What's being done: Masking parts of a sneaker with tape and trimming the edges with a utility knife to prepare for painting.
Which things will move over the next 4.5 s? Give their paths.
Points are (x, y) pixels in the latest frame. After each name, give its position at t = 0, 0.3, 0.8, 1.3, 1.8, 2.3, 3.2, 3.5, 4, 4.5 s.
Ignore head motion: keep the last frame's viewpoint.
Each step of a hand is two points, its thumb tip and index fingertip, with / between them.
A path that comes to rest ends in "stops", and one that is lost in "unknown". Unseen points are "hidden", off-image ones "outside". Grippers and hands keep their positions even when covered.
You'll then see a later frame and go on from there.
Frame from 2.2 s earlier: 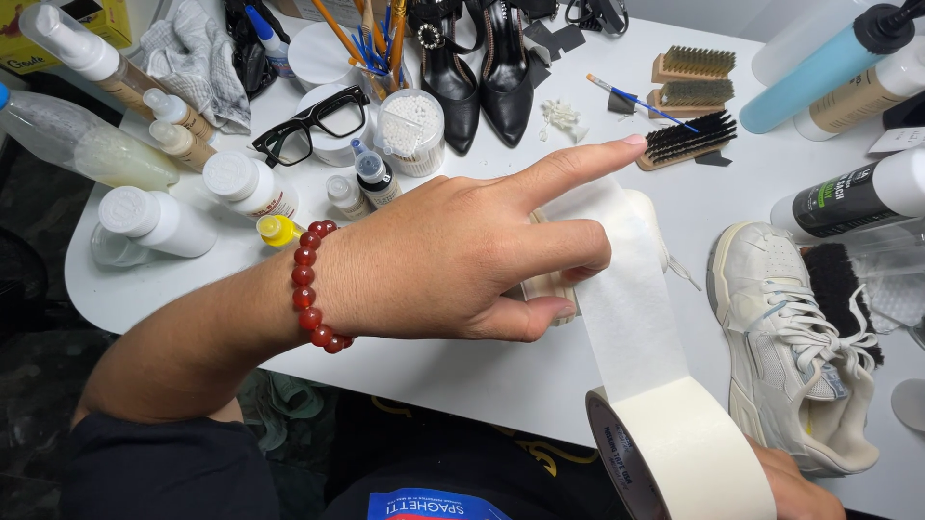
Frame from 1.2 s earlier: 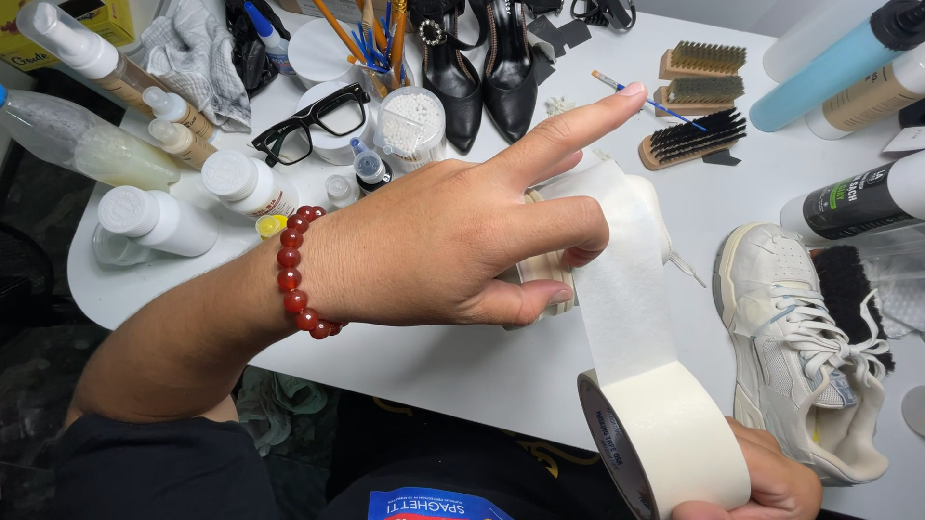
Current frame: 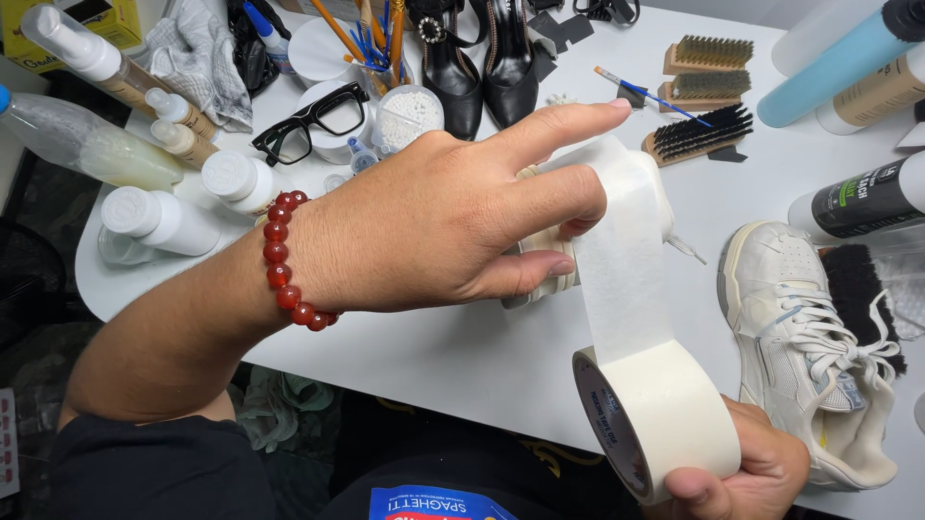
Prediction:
wide roll of masking tape: (655, 422) (646, 416) (639, 415) (642, 405) (636, 409) (630, 414) (673, 471) (639, 460) (614, 425) (598, 391)
white sneaker with masking tape: (590, 224) (584, 221) (576, 224) (578, 220) (570, 219) (564, 222) (582, 241) (577, 246) (565, 247) (565, 248)
left hand: (557, 265)/(557, 223) (549, 259)/(546, 228) (538, 265)/(543, 231) (545, 273)/(543, 238) (540, 280)/(532, 238) (520, 287)/(540, 238) (541, 308)/(547, 264) (537, 306)/(544, 262) (527, 308)/(533, 267) (522, 308)/(528, 263)
right hand: (686, 476)/(666, 412) (668, 460)/(651, 399) (658, 451)/(644, 398) (669, 442)/(645, 395) (662, 441)/(638, 399) (652, 445)/(635, 391) (690, 508)/(670, 449) (661, 502)/(648, 441) (598, 445)/(610, 396) (590, 409)/(598, 330)

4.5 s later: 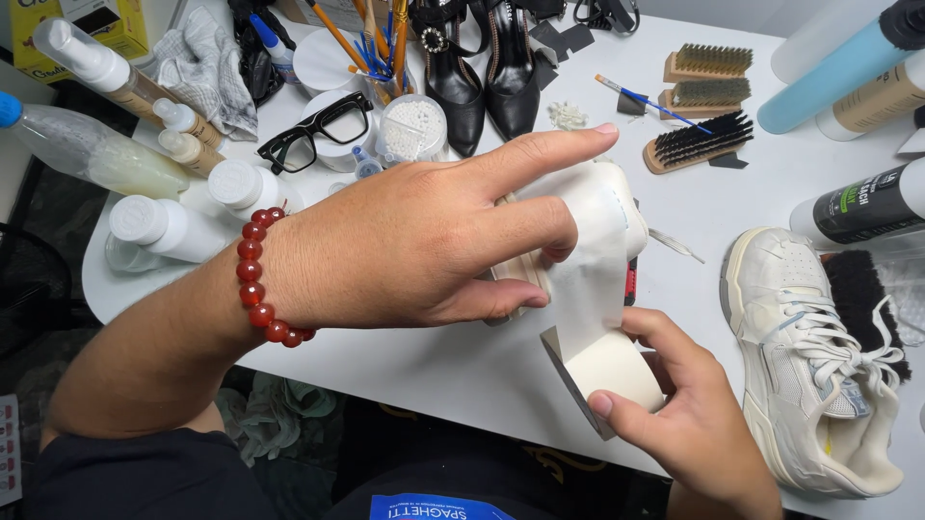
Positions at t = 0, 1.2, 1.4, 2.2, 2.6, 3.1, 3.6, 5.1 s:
wide roll of masking tape: (604, 381) (596, 376) (589, 374) (588, 358) (590, 366) (591, 360) (598, 347) (621, 474)
white sneaker with masking tape: (569, 238) (595, 230) (594, 226) (586, 214) (585, 210) (587, 204) (582, 202) (569, 315)
left hand: (527, 299)/(532, 254) (552, 299)/(582, 232) (551, 314)/(573, 219) (530, 240)/(557, 199) (528, 245)/(553, 192) (534, 242)/(548, 213) (529, 234)/(546, 196) (558, 286)/(564, 223)
right hand: (597, 398)/(605, 321) (595, 323)/(608, 318) (591, 321)/(607, 321) (594, 302)/(602, 313) (595, 306)/(604, 325) (598, 299)/(607, 316) (605, 282)/(613, 297) (622, 373)/(623, 390)

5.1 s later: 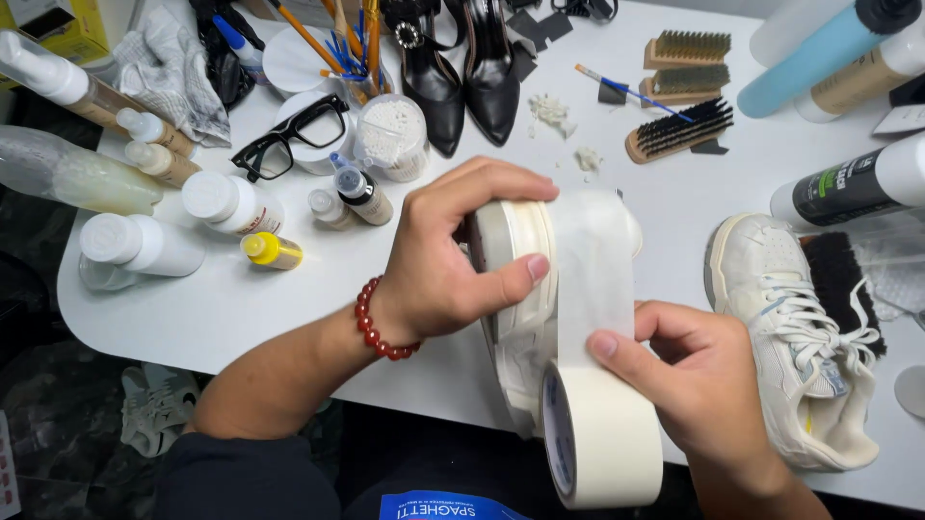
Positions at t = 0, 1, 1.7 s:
wide roll of masking tape: (601, 433) (593, 466) (592, 480)
white sneaker with masking tape: (546, 296) (548, 331) (547, 341)
left hand: (535, 268)/(540, 204) (532, 307)/(554, 284) (531, 321)/(556, 293)
right hand: (603, 341)/(605, 356) (595, 393)/(595, 408) (598, 399)/(601, 421)

